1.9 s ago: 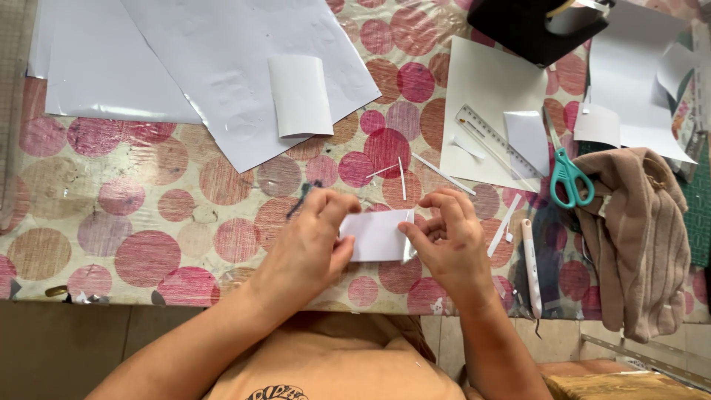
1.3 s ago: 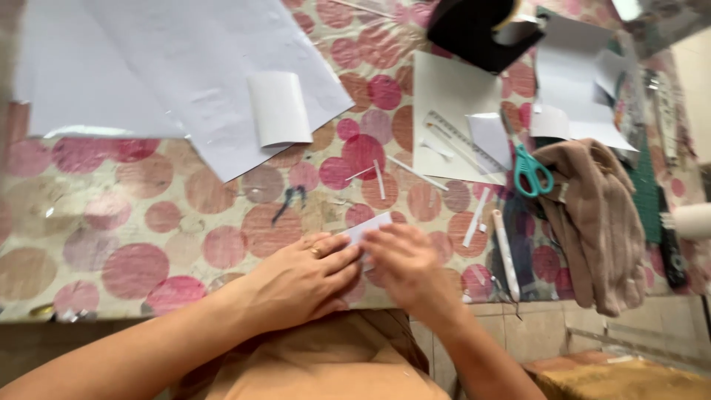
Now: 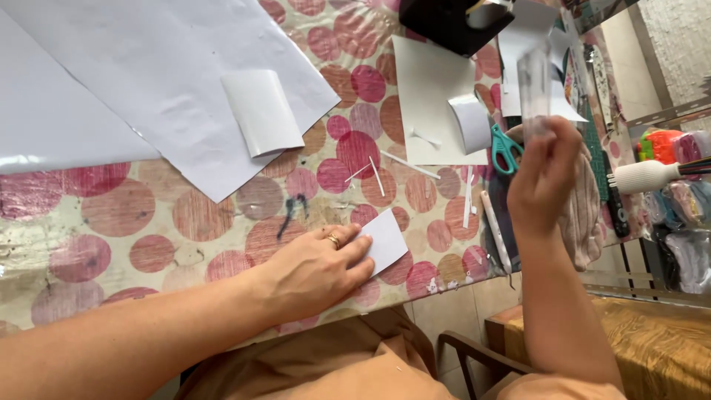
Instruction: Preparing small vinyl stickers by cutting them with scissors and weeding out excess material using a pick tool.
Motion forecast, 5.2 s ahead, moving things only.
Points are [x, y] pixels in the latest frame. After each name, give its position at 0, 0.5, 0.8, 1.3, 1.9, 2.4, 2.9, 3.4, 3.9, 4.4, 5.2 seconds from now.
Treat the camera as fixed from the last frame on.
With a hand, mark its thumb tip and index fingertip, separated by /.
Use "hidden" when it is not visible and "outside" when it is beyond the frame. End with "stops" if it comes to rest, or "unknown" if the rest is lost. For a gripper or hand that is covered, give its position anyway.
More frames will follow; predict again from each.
small white vinyl sticker sheet: [375, 243] [367, 251] [375, 248] [370, 251] [375, 239] [379, 238] [370, 249] [371, 252] stops
clear plastic ruler: [535, 98] [483, 319] [491, 294] [475, 288] [414, 275] [433, 242] [423, 262] [413, 282] [418, 274] [420, 264] [410, 291]
left hand: [352, 275]/[369, 259] [345, 253]/[352, 241] [351, 264]/[353, 250] [352, 297]/[364, 257] [356, 285]/[359, 249] [348, 259]/[352, 254] [363, 294]/[366, 281] [360, 299]/[362, 286] [358, 300]/[359, 289] [358, 298]/[359, 289] [350, 323]/[357, 298]
right hand: [541, 136]/[537, 126] [464, 325]/[451, 305] [465, 295]/[457, 268] [463, 293]/[451, 264] [408, 258]/[392, 236] [427, 248]/[434, 227] [425, 285]/[409, 260] [410, 281]/[390, 258] [410, 272]/[390, 252] [415, 266]/[397, 243] [387, 287]/[381, 252]

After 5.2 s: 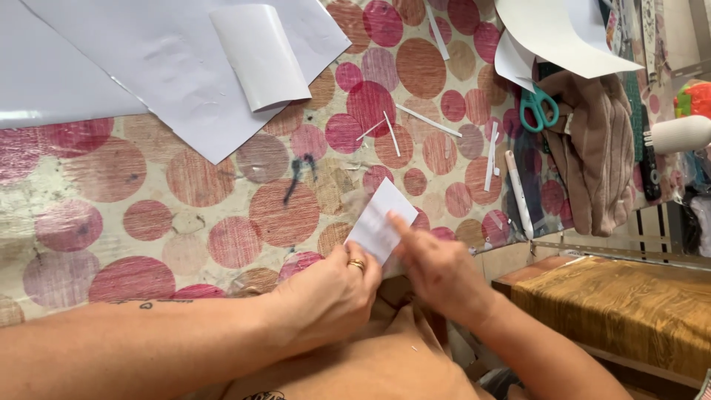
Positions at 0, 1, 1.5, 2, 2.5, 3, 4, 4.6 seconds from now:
clear plastic ruler: [424, 258] [404, 281] [402, 283] [402, 281] hidden hidden [483, 114] [476, 101]
left hand: [360, 290]/[368, 265] [355, 308]/[361, 271] [355, 307]/[361, 271] [353, 308]/[361, 272] [365, 310]/[368, 278] [361, 307]/[366, 276] stops
right hand: [400, 253]/[394, 216] [378, 274]/[365, 234] [383, 280]/[370, 244] [384, 284]/[375, 243] [402, 251]/[390, 224] [398, 246]/[391, 214] [490, 121]/[493, 85] [523, 148]/[521, 127]

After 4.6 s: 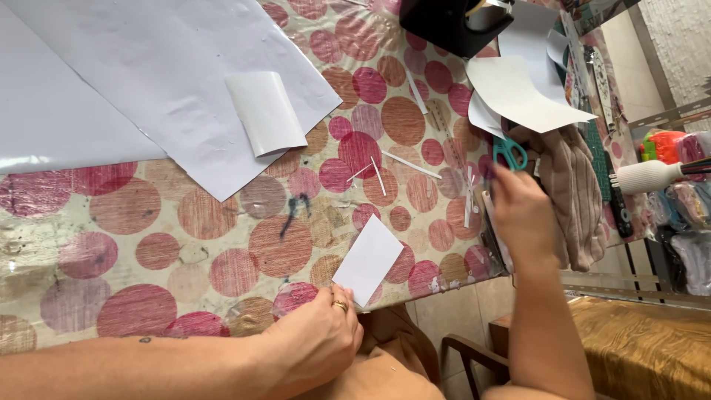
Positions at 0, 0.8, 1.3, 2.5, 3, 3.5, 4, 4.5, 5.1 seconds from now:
small white vinyl sticker sheet: [368, 260] [370, 259] [374, 258] [397, 181] [396, 158] [394, 187] [390, 189] [386, 201] [381, 190]
white pen-shaped pick tool: [497, 231] [491, 178] [500, 181] stops
left hand: [349, 334]/[353, 301] [357, 309]/[365, 296] [362, 304]/[367, 297] [390, 186]/[399, 147] [377, 176]/[369, 164] [383, 193]/[397, 174] [383, 189]/[397, 169] [383, 165]/[387, 182] [371, 157]/[372, 176]
right hand: [497, 187]/[494, 169] [472, 194]/[485, 160] [395, 250]/[392, 219] [404, 143]/[408, 128] [428, 138]/[433, 121] [390, 162]/[392, 147] [389, 162]/[393, 158] [388, 175]/[394, 175] [393, 187]/[400, 192]

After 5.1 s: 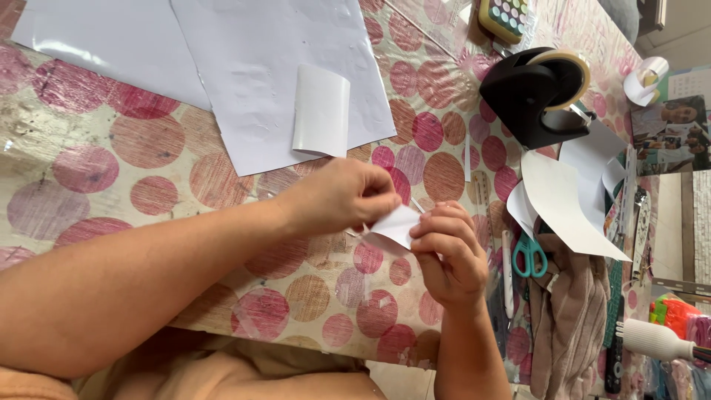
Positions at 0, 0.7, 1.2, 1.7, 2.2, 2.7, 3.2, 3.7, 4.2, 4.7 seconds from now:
small white vinyl sticker sheet: [393, 236] [433, 254] [500, 312] [536, 321] [483, 230] [442, 218] [418, 211] [431, 220] [433, 184] [428, 191]
small white backing paper: [391, 220] [399, 189] [382, 186] [472, 168] [497, 157] stops
left hand: [398, 199]/[390, 217] [375, 149]/[366, 167] [377, 152]/[366, 157] [455, 145]/[460, 141] [485, 140]/[484, 127] [421, 151]/[419, 185] [408, 181]/[412, 162] [402, 144]/[394, 166] [438, 219]/[445, 190] [428, 215]/[440, 197]
right hand: [406, 237]/[411, 245] [457, 290]/[466, 292] [571, 317]/[560, 326] [594, 344]/[601, 332] [512, 219]/[523, 210] [454, 238]/[463, 248] [426, 257]/[426, 269] [441, 249]/[455, 247] [443, 239]/[449, 203] [447, 246]/[470, 202]

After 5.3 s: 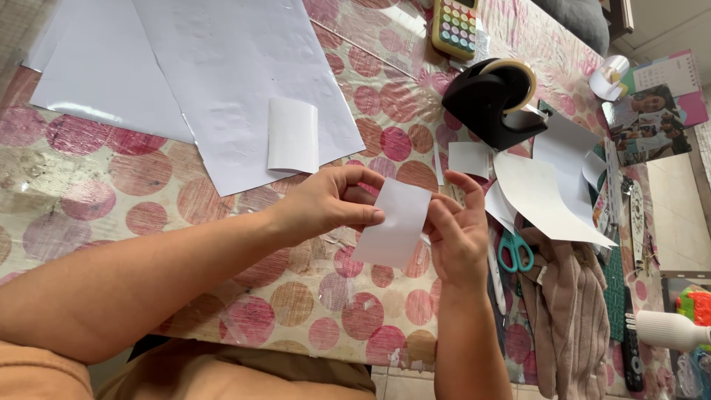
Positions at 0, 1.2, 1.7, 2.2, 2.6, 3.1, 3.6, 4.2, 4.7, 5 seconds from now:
small white vinyl sticker sheet: [393, 223] [362, 291] [363, 288] [363, 287] [366, 285] [367, 261] [368, 252] stops
left hand: [381, 218]/[390, 189] [376, 255]/[375, 259] [372, 253]/[373, 257] [372, 253]/[373, 257] [378, 249]/[375, 254] [375, 221]/[375, 229] [371, 217]/[374, 226] stops

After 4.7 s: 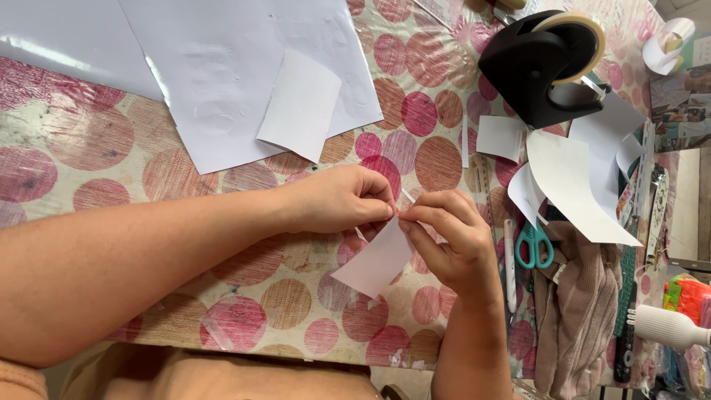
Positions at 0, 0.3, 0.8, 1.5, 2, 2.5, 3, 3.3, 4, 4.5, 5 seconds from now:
small white vinyl sticker sheet: [375, 257] [376, 257] [371, 259] [375, 255] [379, 253] [384, 257] [357, 296] [385, 349] [328, 312] [333, 310] [336, 308]
left hand: [389, 211]/[392, 219] [390, 211]/[392, 220] [390, 212]/[393, 221] [389, 206]/[391, 215] [389, 202]/[393, 211] [388, 205]/[388, 213] [353, 258]/[384, 256] [366, 296]/[387, 308] [338, 275]/[354, 265] [345, 267]/[335, 266] [342, 269]/[334, 270]
right hand: [403, 218]/[404, 217] [404, 216]/[406, 209] [406, 217]/[406, 218] [408, 222]/[407, 222] [413, 228]/[413, 230] [415, 242]/[419, 244] [391, 284]/[386, 277] [414, 335]/[410, 324] [360, 284]/[356, 281] [361, 286]/[354, 281] [359, 290]/[356, 289]

